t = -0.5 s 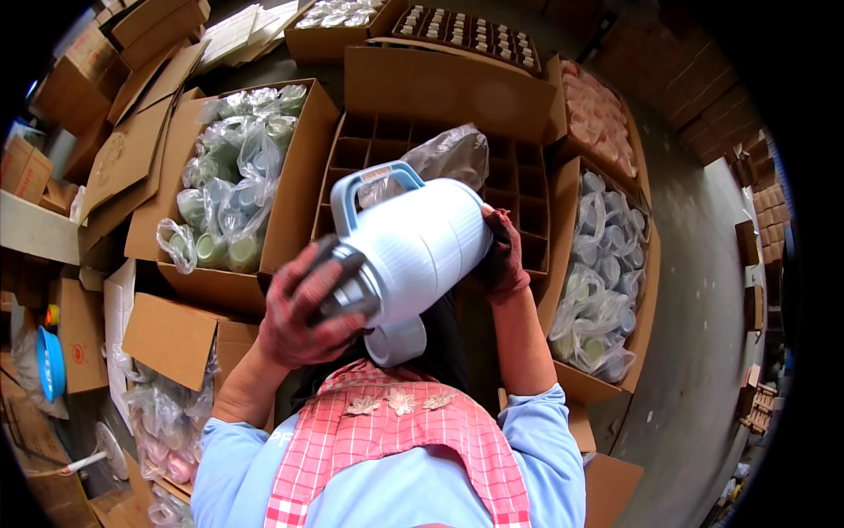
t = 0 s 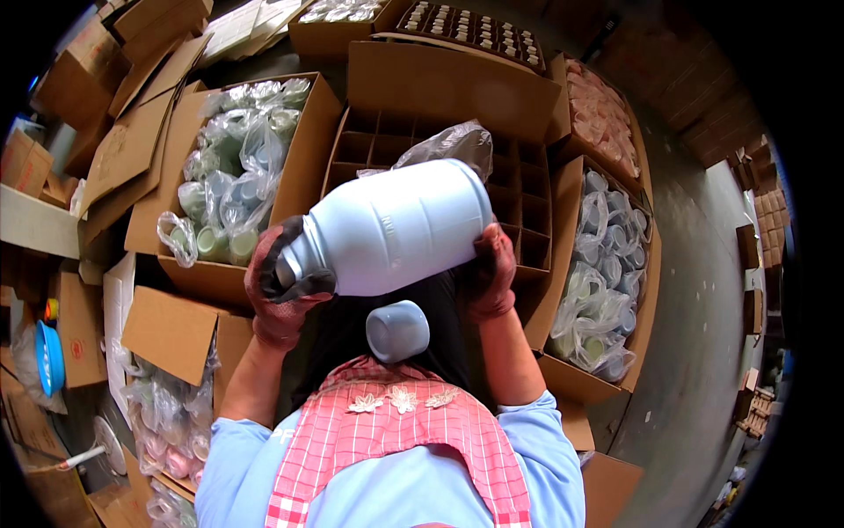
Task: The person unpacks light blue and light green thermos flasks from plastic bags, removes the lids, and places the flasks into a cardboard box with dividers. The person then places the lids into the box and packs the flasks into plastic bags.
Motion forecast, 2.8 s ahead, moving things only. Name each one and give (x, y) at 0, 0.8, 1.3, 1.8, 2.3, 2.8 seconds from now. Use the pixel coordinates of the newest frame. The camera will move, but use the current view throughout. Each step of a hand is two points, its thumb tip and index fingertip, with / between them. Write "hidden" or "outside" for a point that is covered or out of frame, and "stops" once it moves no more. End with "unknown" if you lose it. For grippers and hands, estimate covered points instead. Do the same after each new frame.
light blue thermos flask: (392, 228) (402, 254) (405, 254) (413, 264) (459, 303) (468, 283)
left hand: (329, 288)/(288, 224) (300, 272)/(297, 225) (321, 287)/(302, 225) (285, 251)/(308, 224) (402, 361)/(413, 324) (415, 326)/(402, 231)
right hand: (499, 229)/(469, 202) (485, 243)/(476, 236) (498, 234)/(485, 223) (503, 264)/(503, 232) (510, 285)/(485, 281) (540, 293)/(521, 286)

